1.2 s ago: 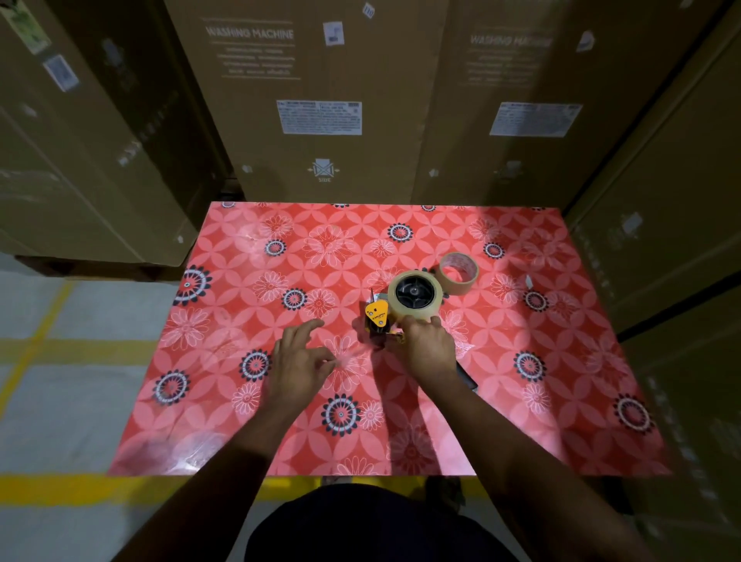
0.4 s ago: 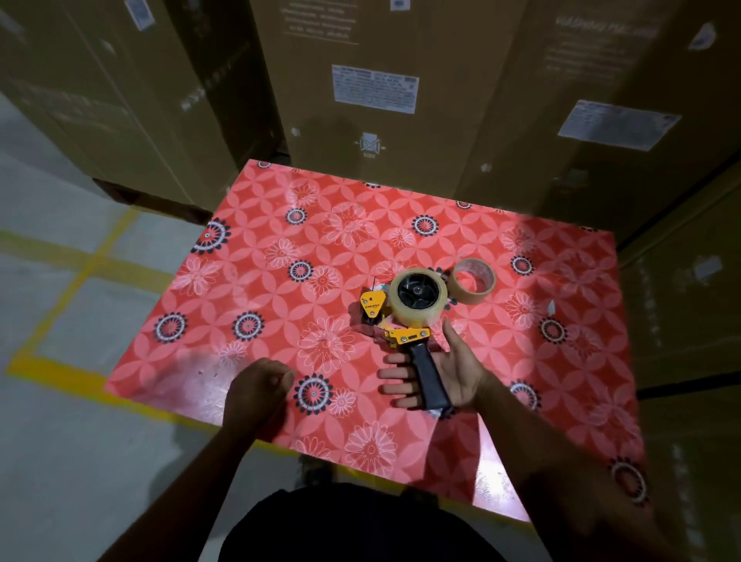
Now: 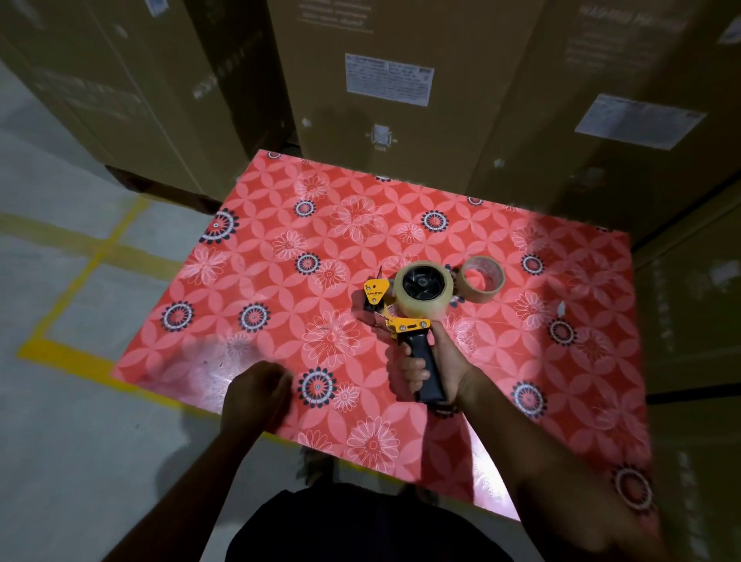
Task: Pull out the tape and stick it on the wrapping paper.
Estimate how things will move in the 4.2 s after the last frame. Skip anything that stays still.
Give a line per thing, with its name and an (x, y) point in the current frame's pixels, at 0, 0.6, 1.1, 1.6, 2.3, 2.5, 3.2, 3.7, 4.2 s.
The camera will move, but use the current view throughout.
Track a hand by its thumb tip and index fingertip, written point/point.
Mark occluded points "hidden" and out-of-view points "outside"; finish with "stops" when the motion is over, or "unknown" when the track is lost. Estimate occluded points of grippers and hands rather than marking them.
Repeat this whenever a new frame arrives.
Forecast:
yellow and black tape dispenser with tape roll: (412, 316) (404, 300) (339, 306) (297, 274) (291, 278) (293, 277) (335, 287) (369, 300) (408, 315)
left hand: (291, 371)/(287, 383) (343, 328)/(345, 330) (290, 321)/(292, 319) (227, 279)/(225, 277) (243, 292)/(243, 269) (238, 295)/(239, 269) (263, 308)/(261, 280) (309, 327)/(301, 295) (332, 339)/(321, 304)
right hand: (416, 319)/(407, 351) (422, 309)/(416, 354) (361, 322)/(378, 357) (323, 285)/(344, 313) (326, 289)/(344, 319) (328, 289)/(345, 318) (367, 298)/(385, 333) (402, 311)/(420, 347) (439, 325)/(454, 362)

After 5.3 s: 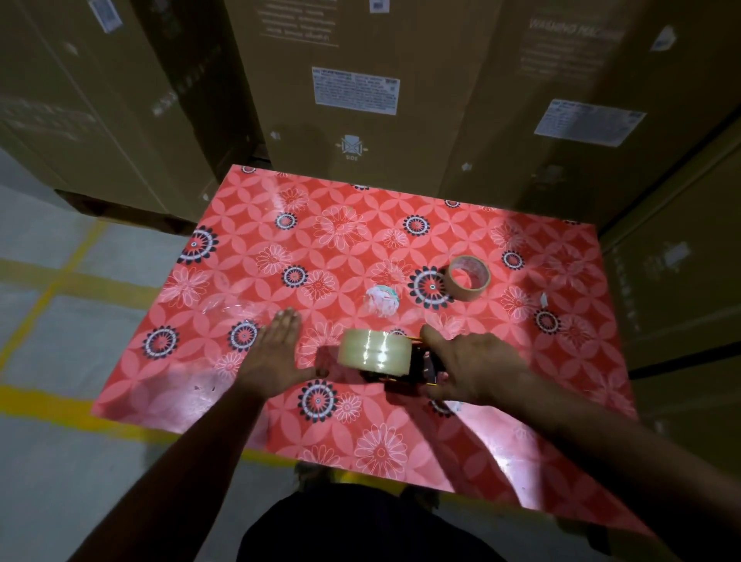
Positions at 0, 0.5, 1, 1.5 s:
yellow and black tape dispenser with tape roll: (388, 357) (413, 347) (408, 309) (399, 296)
right hand: (420, 385)/(427, 330) (453, 365)/(452, 314) (412, 323)/(420, 350) (394, 301)/(383, 330)

